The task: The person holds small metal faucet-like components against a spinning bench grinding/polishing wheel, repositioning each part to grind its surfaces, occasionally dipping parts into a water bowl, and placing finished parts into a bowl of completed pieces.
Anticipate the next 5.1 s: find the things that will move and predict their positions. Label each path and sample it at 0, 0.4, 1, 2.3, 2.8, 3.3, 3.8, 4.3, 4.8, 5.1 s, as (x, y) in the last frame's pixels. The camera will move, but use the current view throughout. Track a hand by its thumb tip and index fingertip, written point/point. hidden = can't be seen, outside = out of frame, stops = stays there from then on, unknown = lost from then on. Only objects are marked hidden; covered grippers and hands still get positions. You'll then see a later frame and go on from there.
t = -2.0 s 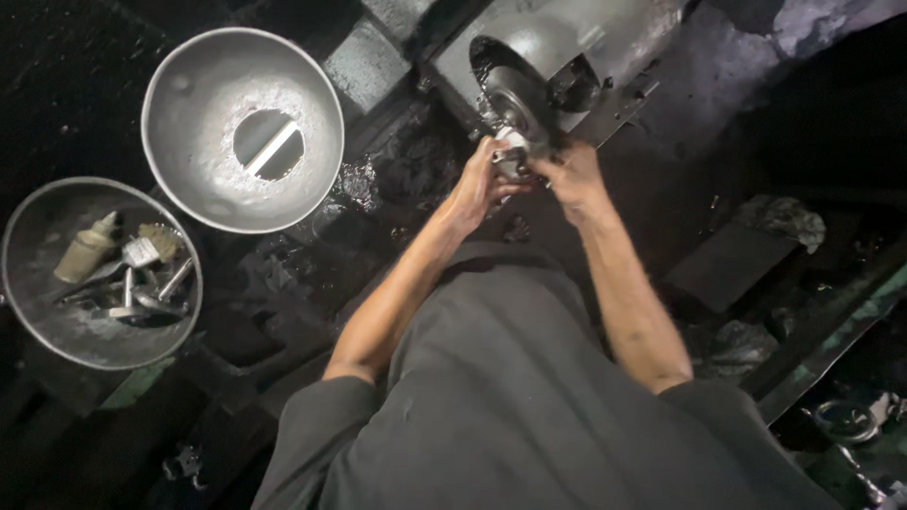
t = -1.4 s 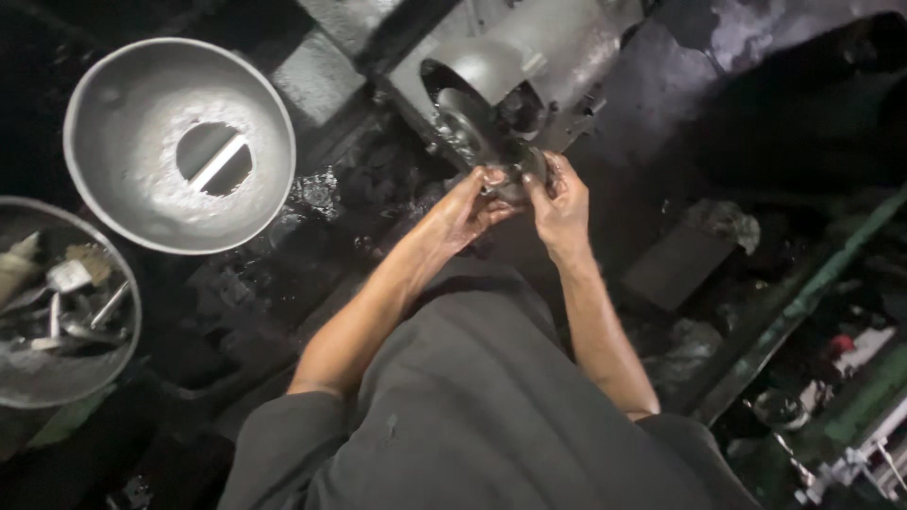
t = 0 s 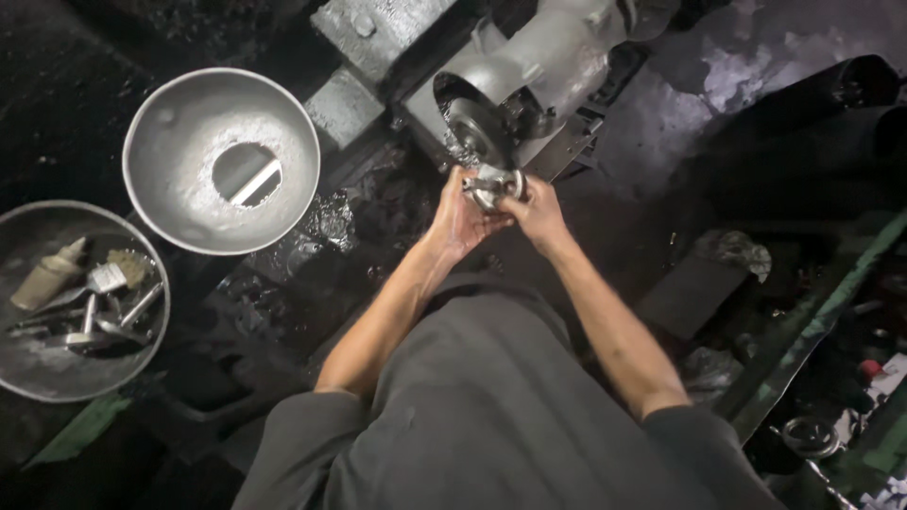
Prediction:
metal disc with shaft: (495, 186) (489, 174) (510, 181) (499, 190) (495, 184) (519, 197) (495, 197) (504, 189) (518, 201) (504, 189)
left hand: (465, 166)/(509, 183) (467, 154)/(505, 175) (485, 163)/(516, 178) (466, 171)/(512, 179) (467, 168)/(509, 181) (500, 195)/(511, 193) (485, 203)/(491, 201) (482, 186)/(508, 187) (507, 214)/(505, 196) (479, 182)/(498, 187)
right hand: (501, 200)/(498, 184) (498, 187)/(497, 176) (517, 192)/(513, 175) (513, 196)/(508, 183) (510, 194)/(508, 181) (526, 213)/(523, 185) (506, 206)/(499, 190) (514, 193)/(511, 188) (527, 202)/(534, 176) (512, 193)/(508, 187)

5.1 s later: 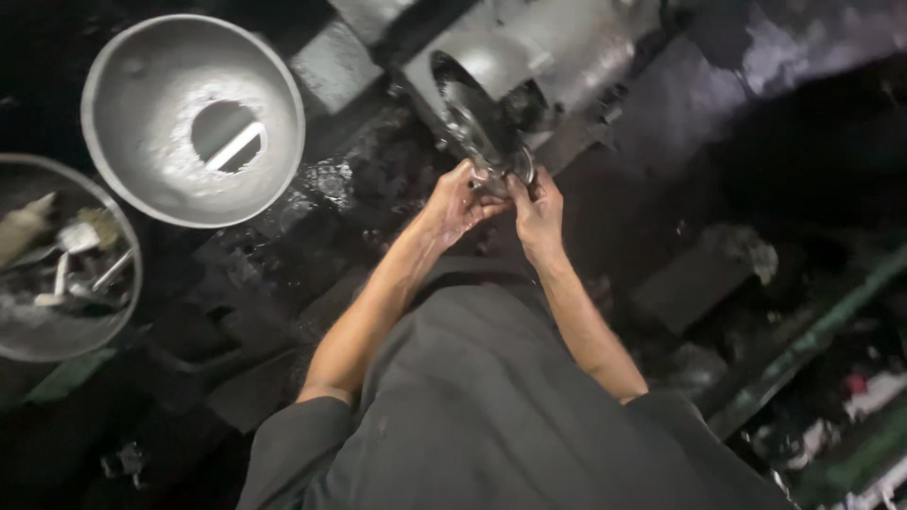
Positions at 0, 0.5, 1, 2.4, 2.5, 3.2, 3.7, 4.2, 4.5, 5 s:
metal disc with shaft: (505, 174) (525, 176) (480, 177) (491, 184) (488, 176) (491, 182) (553, 187) (483, 168) (508, 170) (526, 218)
left hand: (477, 165)/(498, 171) (501, 182)/(516, 169) (461, 173)/(488, 178) (441, 158)/(498, 171) (438, 154)/(497, 165) (453, 172)/(491, 181) (514, 185)/(543, 187) (439, 166)/(485, 155) (463, 162)/(520, 169) (498, 223)/(516, 196)
right hand: (512, 180)/(510, 172) (531, 196)/(532, 168) (495, 190)/(487, 169) (490, 196)/(497, 170) (488, 189)/(497, 159) (496, 188)/(518, 166) (554, 198)/(582, 165) (491, 177)/(512, 143) (512, 181)/(533, 161) (520, 228)/(545, 188)

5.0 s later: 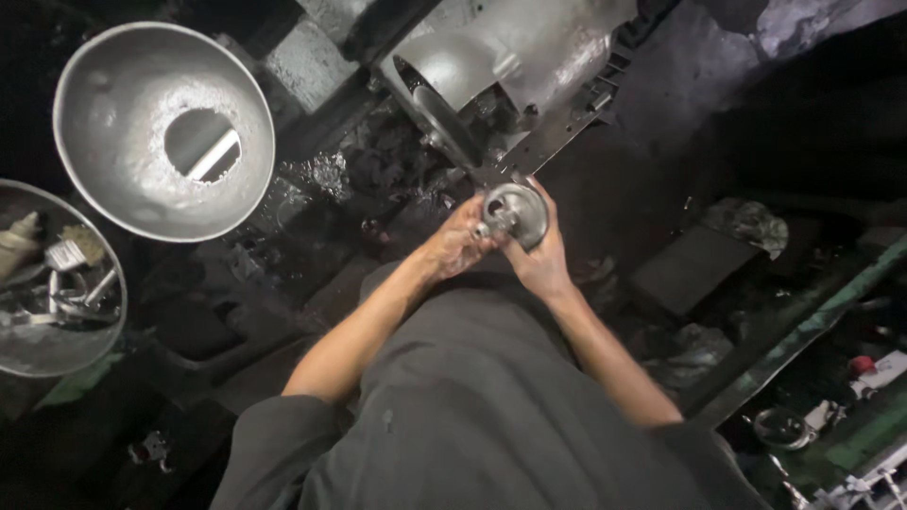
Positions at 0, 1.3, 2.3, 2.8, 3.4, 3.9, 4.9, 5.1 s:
metal disc with shaft: (512, 217) (483, 186) (517, 200) (481, 168) (500, 184) (502, 174) (504, 170) (551, 195)
left hand: (482, 224)/(502, 193) (435, 183)/(486, 171) (461, 202)/(509, 183) (427, 162)/(496, 163) (442, 185)/(501, 178) (442, 169)/(512, 174) (449, 159)/(516, 163) (493, 184)/(539, 184)
right hand: (505, 229)/(529, 185) (479, 202)/(495, 172) (509, 218)/(537, 177) (484, 179)/(495, 147) (493, 203)/(505, 160) (499, 190)/(507, 158) (504, 176)/(509, 148) (533, 218)/(570, 173)

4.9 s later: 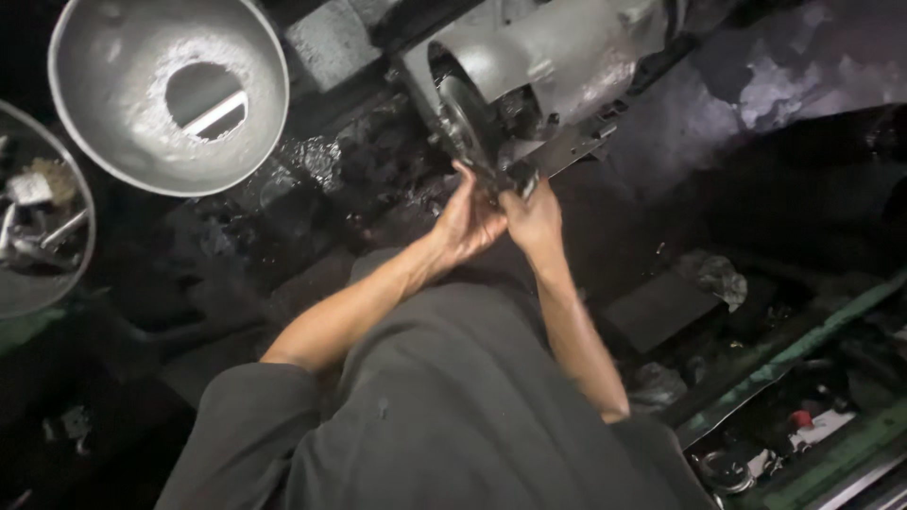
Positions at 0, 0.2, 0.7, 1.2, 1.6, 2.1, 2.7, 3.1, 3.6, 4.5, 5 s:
metal disc with shaft: (507, 180) (550, 210) (470, 169) (533, 217) (475, 172) (539, 217) (498, 182) (518, 235) (504, 207) (262, 334) (195, 433)
paintbrush with dark handle: (17, 195) (17, 195) (17, 195) (17, 195) (17, 195) (17, 195) (17, 195) (17, 195) (17, 195) (17, 195) (60, 178)
left hand: (457, 159)/(519, 176) (496, 191)/(539, 200) (412, 153)/(485, 166) (479, 204)/(526, 204) (415, 152)/(486, 168) (486, 202)/(532, 207) (443, 159)/(509, 175) (509, 215)/(521, 215) (499, 191)/(514, 206) (236, 323)/(251, 293) (153, 433)/(180, 399)
right hand: (507, 186)/(515, 160) (532, 228)/(573, 191) (472, 181)/(496, 147) (518, 239)/(558, 203) (475, 186)/(481, 170) (523, 239)/(553, 204) (493, 195)/(497, 180) (513, 228)/(524, 200) (492, 187)/(492, 190) (181, 272)/(176, 268) (115, 182)/(76, 148)

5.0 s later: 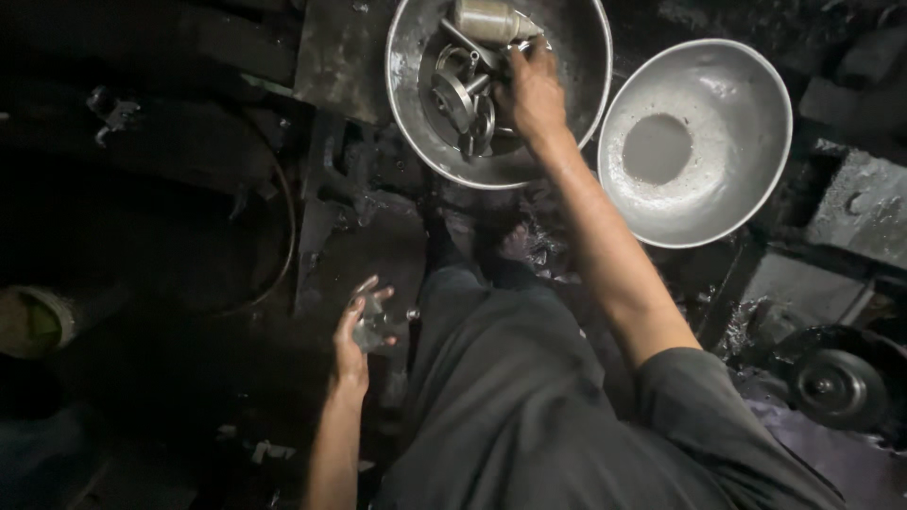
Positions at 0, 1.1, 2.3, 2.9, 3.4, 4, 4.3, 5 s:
metal disc with shaft: (377, 323) (559, 73) (533, 51) (517, 62) (521, 58) hidden hidden hidden
paintbrush with dark handle: (496, 61) outside (537, 134) (521, 123) stops
metal disc with shaft and ring boss: hidden (446, 65) (446, 65) (446, 65) (443, 50) (440, 34) (420, 51) outside
left hand: (357, 298)/(376, 278) (559, 10)/(598, 21) (498, 4)/outside (531, 45)/(539, 24) (515, 46)/(544, 40) (448, 55)/(434, 35) (456, 42)/(425, 35) outside
right hand: (501, 88)/(516, 44) (645, 24)/(665, 11) (540, 136)/(543, 120) (572, 151)/(562, 115) (607, 200)/(600, 184) (591, 230)/(587, 215) (596, 242)/(589, 228) (615, 226)/(606, 213)

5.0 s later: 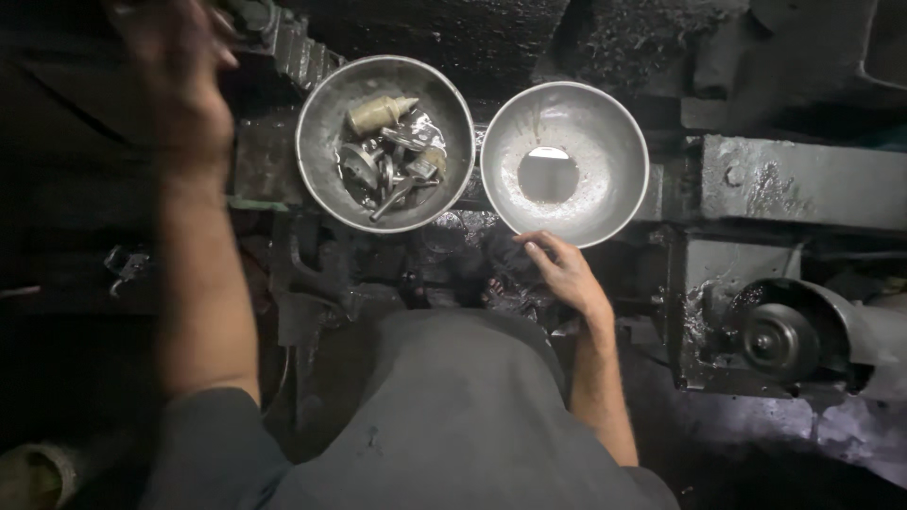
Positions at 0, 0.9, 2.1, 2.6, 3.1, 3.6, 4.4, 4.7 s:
metal disc with shaft and ring boss: (177, 21) (176, 1) (358, 75) outside (351, 86) (474, 264) (716, 430) (719, 410)
left hand: (192, 55)/(214, 26) outside/(258, 9) (357, 91)/(373, 115) (138, 20)/(203, 40) (342, 111)/(360, 134) (462, 286)/(474, 274) (669, 410)/(664, 391) (653, 391)/(660, 371)
right hand: (528, 249)/(519, 240) (504, 274)/(495, 270) (489, 272)/(481, 267) (469, 284)/(464, 280) (475, 311)/(471, 306) (524, 314)/(514, 301) (714, 414)/(679, 393) (683, 416)/(679, 395)

